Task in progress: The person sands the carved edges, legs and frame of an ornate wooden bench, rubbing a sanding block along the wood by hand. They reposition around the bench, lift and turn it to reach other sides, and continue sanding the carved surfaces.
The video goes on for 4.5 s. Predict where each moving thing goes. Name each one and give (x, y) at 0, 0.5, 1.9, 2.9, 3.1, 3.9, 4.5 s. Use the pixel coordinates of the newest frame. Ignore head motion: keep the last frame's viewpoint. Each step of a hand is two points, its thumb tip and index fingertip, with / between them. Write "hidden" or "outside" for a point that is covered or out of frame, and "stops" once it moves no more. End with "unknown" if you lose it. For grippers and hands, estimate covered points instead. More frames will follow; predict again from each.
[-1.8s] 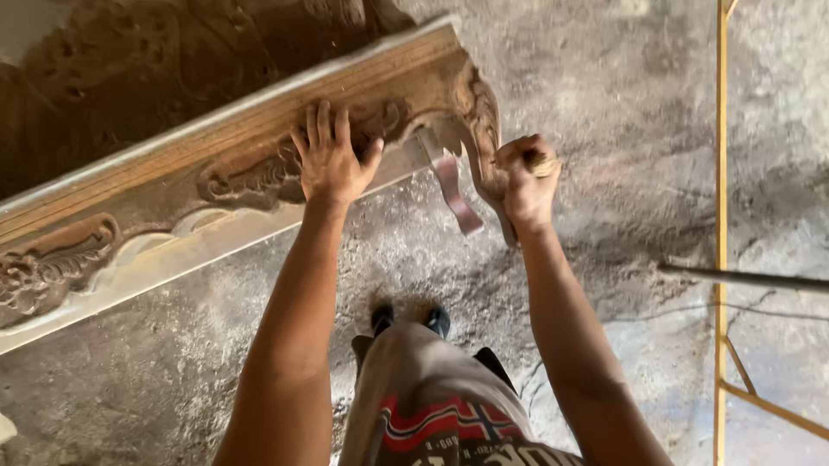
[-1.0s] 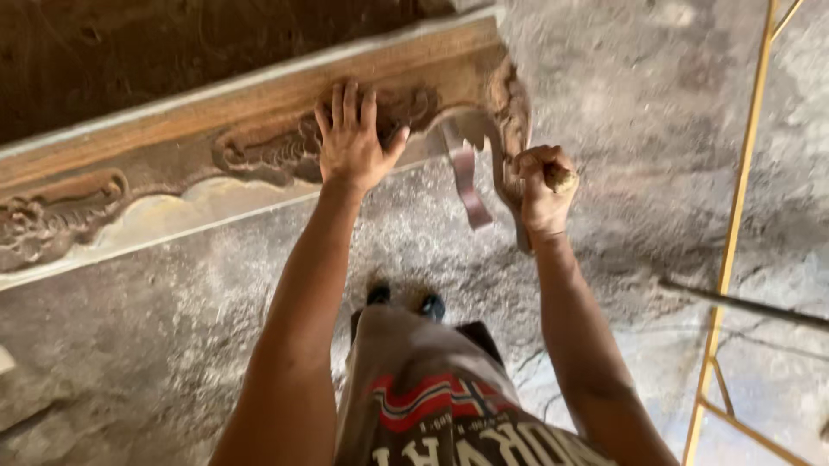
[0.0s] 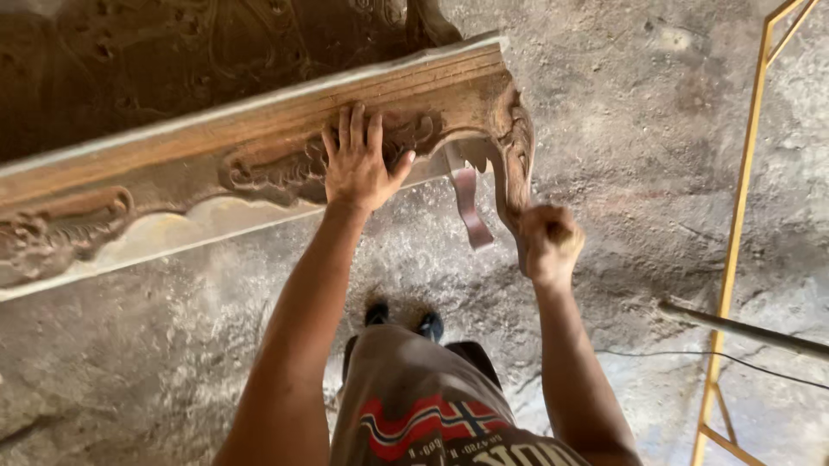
wooden-handled metal scraper: (554, 230) (551, 190) (573, 187) (570, 232) (565, 206) (577, 218) (562, 185)
left hand: (411, 156)/(374, 112) (410, 149)/(373, 107) (408, 147)/(371, 103) (411, 149)/(372, 107) (408, 146)/(370, 106) (394, 145)/(360, 103) (397, 144)/(362, 102)
right hand: (532, 199)/(533, 212) (533, 196)/(534, 203) (549, 185)/(550, 191) (542, 199)/(539, 215) (554, 207)/(549, 216) (551, 196)/(553, 210) (546, 187)/(547, 200)

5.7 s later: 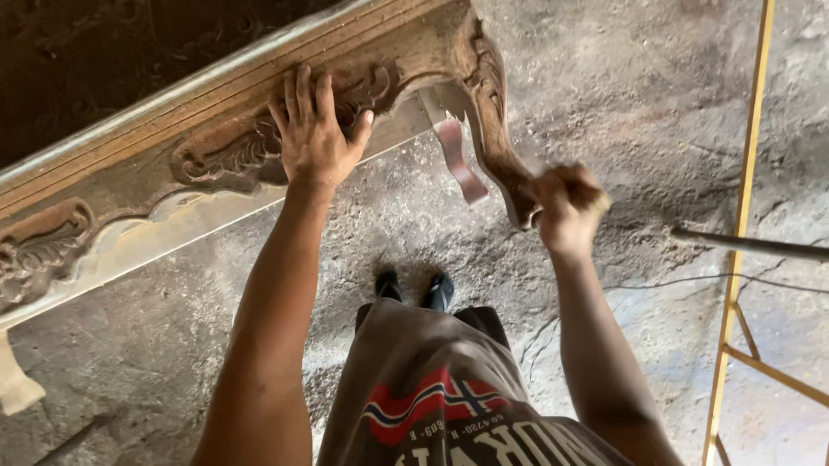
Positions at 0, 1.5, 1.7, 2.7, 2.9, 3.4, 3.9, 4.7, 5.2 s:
wooden-handled metal scraper: (582, 195) (546, 177) (567, 170) (572, 179) (573, 111) (568, 83) (547, 51) (535, 166) (525, 172)
left hand: (365, 116)/(322, 78) (366, 111)/(321, 71) (368, 110)/(320, 69) (376, 111)/(329, 71) (377, 109)/(329, 70) (378, 111)/(329, 69) (378, 111)/(329, 69) (371, 110)/(325, 67) (372, 98)/(326, 58)
right hand: (552, 167)/(548, 184) (526, 162)/(524, 173) (534, 161)/(532, 171) (535, 151)/(542, 174) (545, 107)/(547, 118) (543, 67)/(540, 61) (530, 45)/(526, 41) (521, 155)/(520, 148) (506, 165)/(519, 150)

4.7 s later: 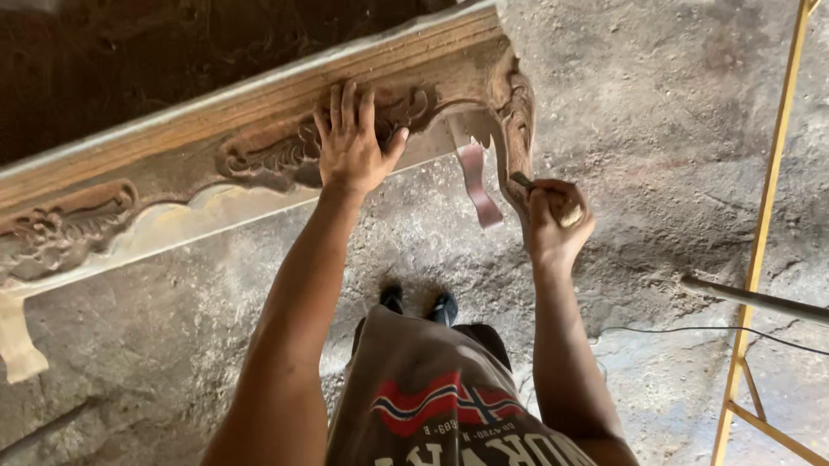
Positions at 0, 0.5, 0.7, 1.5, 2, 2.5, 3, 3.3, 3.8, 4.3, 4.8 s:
wooden-handled metal scraper: (554, 203) (545, 208) (563, 196) (616, 94) (621, 74) (564, 118) (626, 11) outside (631, 0) (646, 33) (564, 51)
left hand: (403, 133)/(366, 90) (405, 123)/(367, 82) (416, 119)/(393, 79) (363, 162)/(343, 129) (368, 170)/(346, 134) (375, 171)/(359, 144) (369, 168)/(355, 140) (369, 168)/(353, 141) (360, 162)/(345, 139) (358, 159)/(343, 136) (322, 72)/(287, 47)
right hand: (542, 191)/(541, 185) (527, 199)/(541, 187) (551, 181)/(563, 170) (578, 96)/(585, 96) (582, 90)/(584, 87) (559, 102)/(578, 90) (583, 33)/(580, 33) (579, 33)/(586, 40) (590, 43)/(597, 50) (624, 32)/(630, 41) (540, 44)/(551, 49)

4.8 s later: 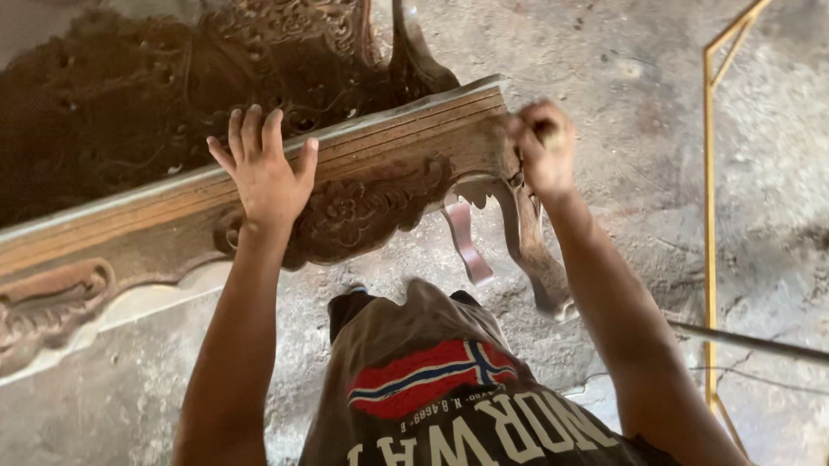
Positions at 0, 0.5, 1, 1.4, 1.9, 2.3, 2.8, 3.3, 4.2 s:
wooden-handled metal scraper: (543, 129) (548, 166) (534, 95) (532, 126) (554, 225) (575, 247) (617, 263) (592, 224) (580, 294)
left hand: (312, 142)/(278, 119) (294, 143)/(257, 147) (288, 142)/(253, 147) (288, 147)/(255, 155) (288, 143)/(255, 155) (289, 134)/(253, 147) (340, 131)/(294, 104) (425, 192)/(390, 143) (376, 180)/(336, 154)
right hand: (522, 123)/(531, 127) (516, 137)/(524, 153) (513, 105)/(517, 112) (513, 126)/(510, 138) (528, 192)/(535, 207) (550, 228)/(558, 239) (579, 247)/(580, 256) (570, 230)/(571, 236) (551, 264)/(554, 278)

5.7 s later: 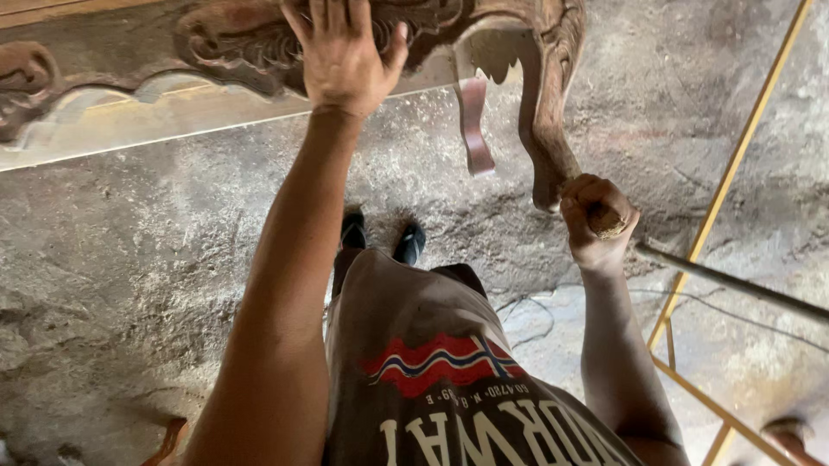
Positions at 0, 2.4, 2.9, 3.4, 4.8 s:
wooden-handled metal scraper: (602, 219) (569, 140) (630, 129) (604, 149) (642, 40)
right hand: (569, 176)/(571, 183) (559, 110)/(562, 127) (597, 114)/(600, 133) (585, 119)/(589, 136) (612, 34)/(624, 53)

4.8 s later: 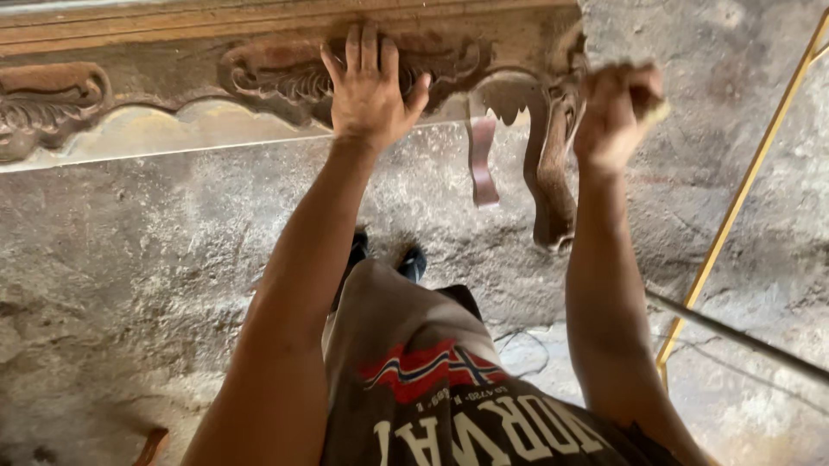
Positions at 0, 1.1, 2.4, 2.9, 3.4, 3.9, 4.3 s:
wooden-handled metal scraper: (640, 100) (646, 122) (625, 80) (647, 87) (631, 2) (630, 199) (592, 191)
left hand: (425, 78)/(385, 43) (420, 77)/(380, 40) (424, 77)/(385, 44) (428, 78)/(387, 42) (425, 78)/(386, 43) (412, 67)/(374, 35) (410, 62)/(376, 19)
right hand: (613, 93)/(624, 110) (616, 95)/(625, 111) (608, 60)/(608, 76) (630, 49)/(618, 66) outside/(603, 17) (596, 189)/(589, 197) (568, 190)/(566, 198)

